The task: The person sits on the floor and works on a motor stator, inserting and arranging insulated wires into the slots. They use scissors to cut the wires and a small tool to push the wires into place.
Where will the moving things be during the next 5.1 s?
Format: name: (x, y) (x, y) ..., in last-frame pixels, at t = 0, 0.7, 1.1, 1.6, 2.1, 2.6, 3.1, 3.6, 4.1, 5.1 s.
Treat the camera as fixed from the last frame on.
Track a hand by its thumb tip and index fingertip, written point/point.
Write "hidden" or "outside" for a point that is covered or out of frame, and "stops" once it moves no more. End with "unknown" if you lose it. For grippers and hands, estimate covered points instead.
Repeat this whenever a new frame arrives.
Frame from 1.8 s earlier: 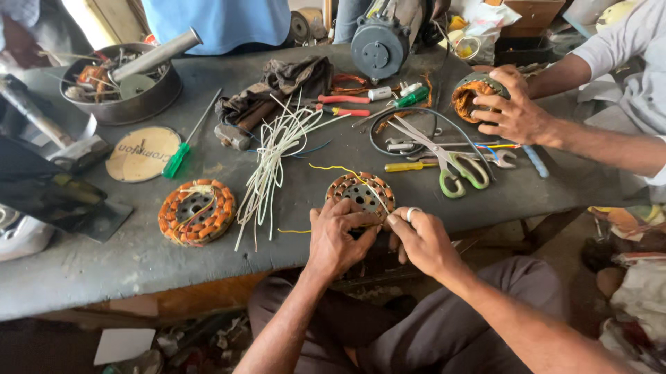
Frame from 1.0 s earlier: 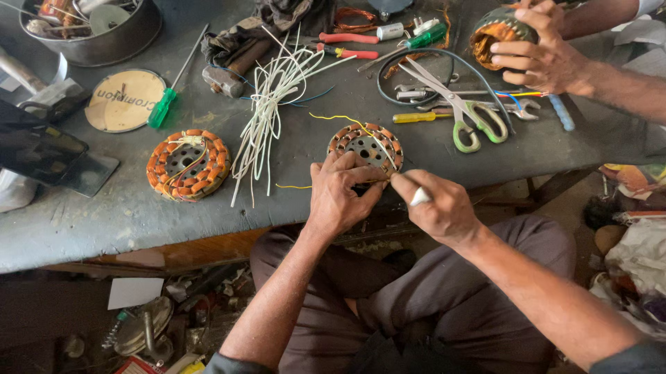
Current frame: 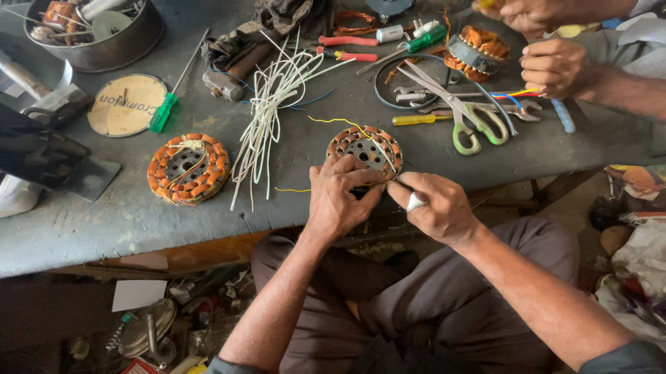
green-handled scissors: (459, 107) (459, 107) (459, 107) (459, 107) (459, 107) (459, 107) (458, 113) (485, 122) (362, 258) (304, 248)
yellow stator lead wire: (300, 190) (299, 192) (301, 191) (300, 180) (318, 156) (350, 154) stops
left hand: (381, 188)/(381, 179) (380, 190)/(381, 179) (374, 192)/(380, 179) (368, 179)/(377, 166) (359, 168)/(363, 152) (234, 138)/(223, 120) (257, 215)/(246, 193) (283, 195)/(267, 197) (262, 191)/(255, 190) (253, 211)/(248, 204)
right hand: (398, 190)/(394, 184) (393, 182)/(396, 181) (434, 94)/(443, 101) (398, 182)/(389, 170) (392, 182)/(389, 174) (420, 173)/(422, 163) (475, 135)/(487, 122) (511, 135)/(491, 138) (384, 274)/(365, 276) (314, 273)/(321, 269)

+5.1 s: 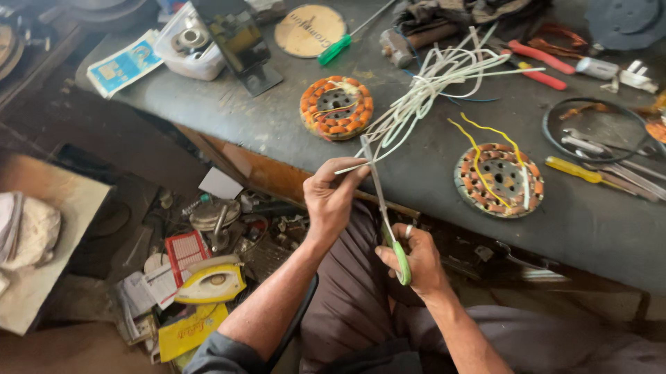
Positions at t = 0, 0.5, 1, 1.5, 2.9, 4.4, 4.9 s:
green-handled scissors: (387, 225) (389, 273) outside (652, 195) stops
short white sleeve piece: (352, 168) (324, 165) (473, 238) (511, 280) (584, 75) (571, 65) (565, 67)
yellow stator lead wire: (477, 161) (477, 161) (477, 161) (477, 161) (475, 164) (540, 143) (538, 143)
left hand: (364, 169)/(363, 161) (338, 156)/(341, 151) (463, 247)/(462, 235) (499, 288)/(497, 277) (476, 130)/(464, 131) (533, 112)/(528, 117) (531, 110)/(526, 116)
right hand: (379, 251)/(387, 252) (384, 289)/(395, 283) outside (511, 284)/(514, 278) (571, 85)/(582, 50) (554, 79)/(576, 53) (548, 81)/(571, 56)

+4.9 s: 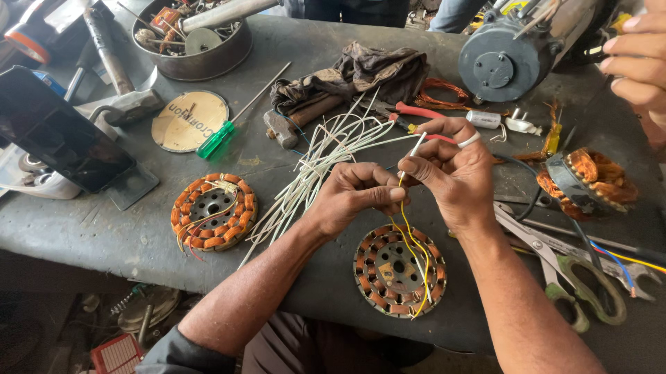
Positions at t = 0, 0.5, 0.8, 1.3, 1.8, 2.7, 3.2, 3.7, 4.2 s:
short white sleeve piece: (418, 144) (417, 152) (423, 145) (420, 161) (425, 166) (418, 161) (419, 164) (413, 160) (415, 161)
yellow stator lead wire: (408, 229) (403, 230) (391, 226) (392, 237) (393, 239) (402, 238) (401, 233) (407, 234) (406, 232)
left hand: (396, 191)/(397, 194) (395, 182)/(398, 190) (399, 189)/(397, 188) (402, 191)/(387, 181) (403, 196)/(399, 159) (403, 203)/(396, 149) (401, 197)/(391, 148) (402, 200)/(387, 148) (400, 200)/(384, 151)
right hand: (404, 161)/(423, 131) (402, 173)/(414, 128) (405, 166)/(420, 125) (406, 179)/(411, 143) (411, 183)/(415, 179) (410, 174)/(409, 179) (406, 182)/(408, 185) (405, 176)/(408, 180) (411, 173)/(409, 174)

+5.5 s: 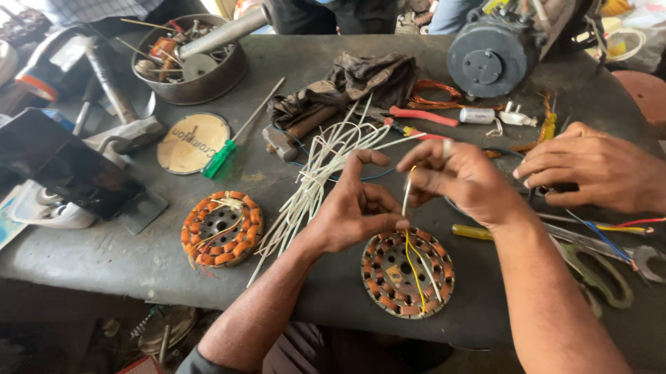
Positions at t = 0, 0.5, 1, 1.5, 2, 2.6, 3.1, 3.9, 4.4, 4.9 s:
short white sleeve piece: (406, 197) (407, 208) (422, 253) (430, 274) (422, 279) (425, 282) (424, 281) (423, 291) stops
yellow stator lead wire: (407, 241) (405, 252) (422, 208) (416, 206) (406, 202) (411, 203) (414, 204) (384, 246) stops
left hand: (401, 221)/(385, 166) (406, 217)/(414, 205) (421, 257)/(411, 256) (432, 287)/(431, 272) (425, 282)/(420, 270) (430, 287)/(420, 281) (431, 293)/(417, 287) (406, 288)/(417, 259) (352, 275)/(358, 256) (329, 253)/(308, 228)
right hand: (415, 180)/(407, 174) (421, 190)/(417, 185) (443, 160)/(438, 160) (447, 158)/(437, 161) (450, 159)/(438, 162) (446, 154)/(439, 160) (451, 157)/(441, 164) (426, 168)/(422, 160) (488, 283)/(493, 276) (511, 285)/(509, 276)

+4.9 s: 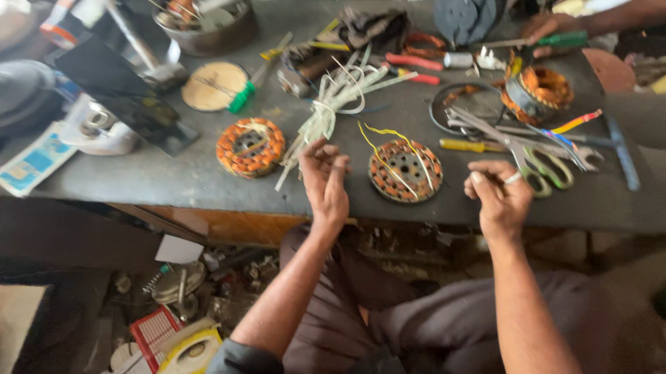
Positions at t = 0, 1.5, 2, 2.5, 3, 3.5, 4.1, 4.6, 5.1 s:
green-handled scissors: (515, 148) (515, 148) (515, 148) (515, 148) (515, 148) (528, 154) (522, 155) (498, 219) (426, 262)
left hand: (341, 159)/(324, 140) (330, 152)/(323, 140) (326, 167)/(320, 169) (311, 168)/(308, 167) (310, 166)/(305, 161) (419, 86)/(418, 86) (392, 127)/(397, 111) (333, 175)/(334, 159) (286, 168)/(272, 167)
right hand: (477, 175)/(476, 169) (481, 166)/(477, 163) (482, 168)/(475, 166) (475, 172)/(472, 168) (536, 174)/(535, 159) (546, 186)/(555, 160) (541, 184)/(550, 172) (518, 263)/(499, 241) (435, 278)/(419, 278)

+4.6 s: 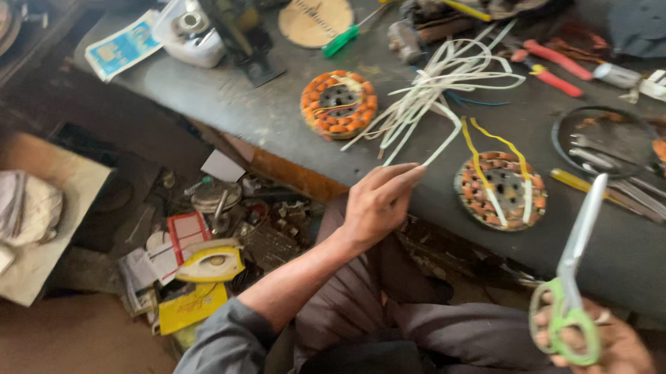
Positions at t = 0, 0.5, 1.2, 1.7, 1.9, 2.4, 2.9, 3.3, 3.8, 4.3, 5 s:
green-handled scissors: (566, 280) (466, 296) (393, 222) (383, 220) (394, 225) (397, 230) (409, 205) (432, 180) (409, 251) (423, 270) (403, 242)
bundle of white insulation sleeving: (425, 91) (429, 96) (422, 103) (423, 94) (425, 93) (426, 102) (458, 105) (482, 113) (462, 109) (454, 106) (456, 105)
left hand: (412, 181)/(422, 166) (361, 154)/(346, 148) (362, 162)/(356, 156) (361, 161)/(358, 151) (369, 167)/(366, 158) (378, 126)/(377, 114) (415, 124)/(410, 120) (395, 114)/(391, 107) (376, 68)/(377, 60) (462, 40)/(473, 20) (381, 152)/(384, 142)
right hand: (572, 338)/(557, 305) (473, 321)/(452, 309) (396, 255)/(387, 253) (379, 251)/(377, 249) (388, 254)/(385, 252) (399, 265)/(386, 261) (412, 234)/(399, 239) (431, 198)/(420, 206) (413, 293)/(393, 277) (413, 305)/(406, 292) (406, 275)/(390, 269)

